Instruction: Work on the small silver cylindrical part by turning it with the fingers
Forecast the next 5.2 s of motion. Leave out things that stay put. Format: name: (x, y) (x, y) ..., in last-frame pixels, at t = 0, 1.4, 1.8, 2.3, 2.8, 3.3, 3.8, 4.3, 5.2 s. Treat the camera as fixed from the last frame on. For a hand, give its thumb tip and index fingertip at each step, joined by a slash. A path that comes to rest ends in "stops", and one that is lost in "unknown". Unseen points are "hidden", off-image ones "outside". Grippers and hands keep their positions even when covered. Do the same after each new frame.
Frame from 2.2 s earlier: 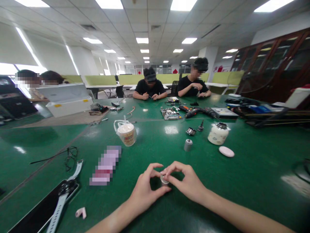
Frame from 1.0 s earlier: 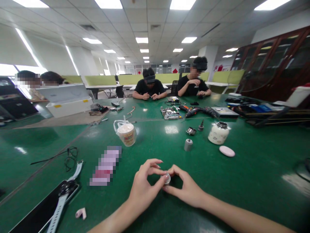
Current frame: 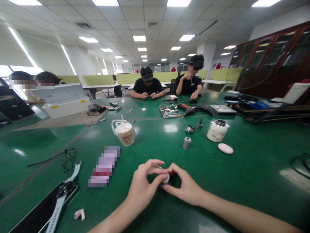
left hand: (165, 173)/(164, 166) (165, 186)/(161, 159) (165, 187)/(162, 166) (165, 187)/(165, 175) (166, 187)/(166, 176) (166, 188)/(166, 175) (166, 188)/(166, 174) (166, 187)/(165, 175) (165, 177)/(166, 163)
right hand: (164, 187)/(166, 179) (175, 184)/(168, 168) (172, 177)/(169, 169) (172, 175)/(170, 174) (174, 175)/(170, 173) (169, 162)/(168, 159) (174, 159)/(172, 155) (164, 176)/(162, 175) (164, 187)/(165, 179)

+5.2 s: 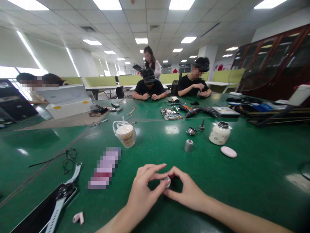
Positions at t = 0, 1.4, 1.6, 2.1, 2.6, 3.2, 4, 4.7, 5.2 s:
left hand: (166, 180)/(167, 166) (162, 178)/(163, 179) (163, 178)/(163, 182) (166, 183)/(165, 167) (165, 180)/(165, 164) (163, 180)/(164, 161) (165, 175)/(161, 159) (153, 165)/(150, 156) (163, 181)/(167, 167)

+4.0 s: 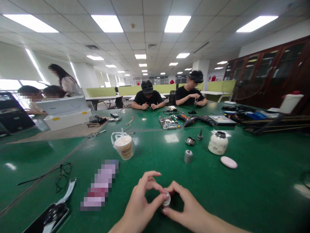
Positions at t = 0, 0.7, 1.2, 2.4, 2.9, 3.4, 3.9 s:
left hand: (164, 191)/(160, 173) (152, 180)/(149, 169) (162, 198)/(166, 181) (166, 209)/(170, 197) stops
right hand: (165, 211)/(165, 199) (165, 211)/(166, 199) (166, 209)/(166, 199) (174, 197)/(170, 192) (174, 198)/(169, 192) (167, 191)/(168, 189) (176, 179)/(175, 177)

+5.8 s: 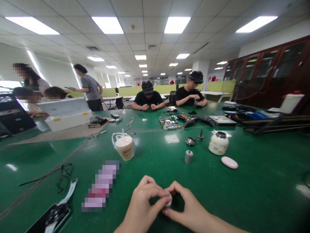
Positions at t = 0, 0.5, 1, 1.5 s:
left hand: (168, 198)/(171, 199) (147, 179)/(143, 183) (150, 182)/(152, 174) (164, 197)/(168, 191)

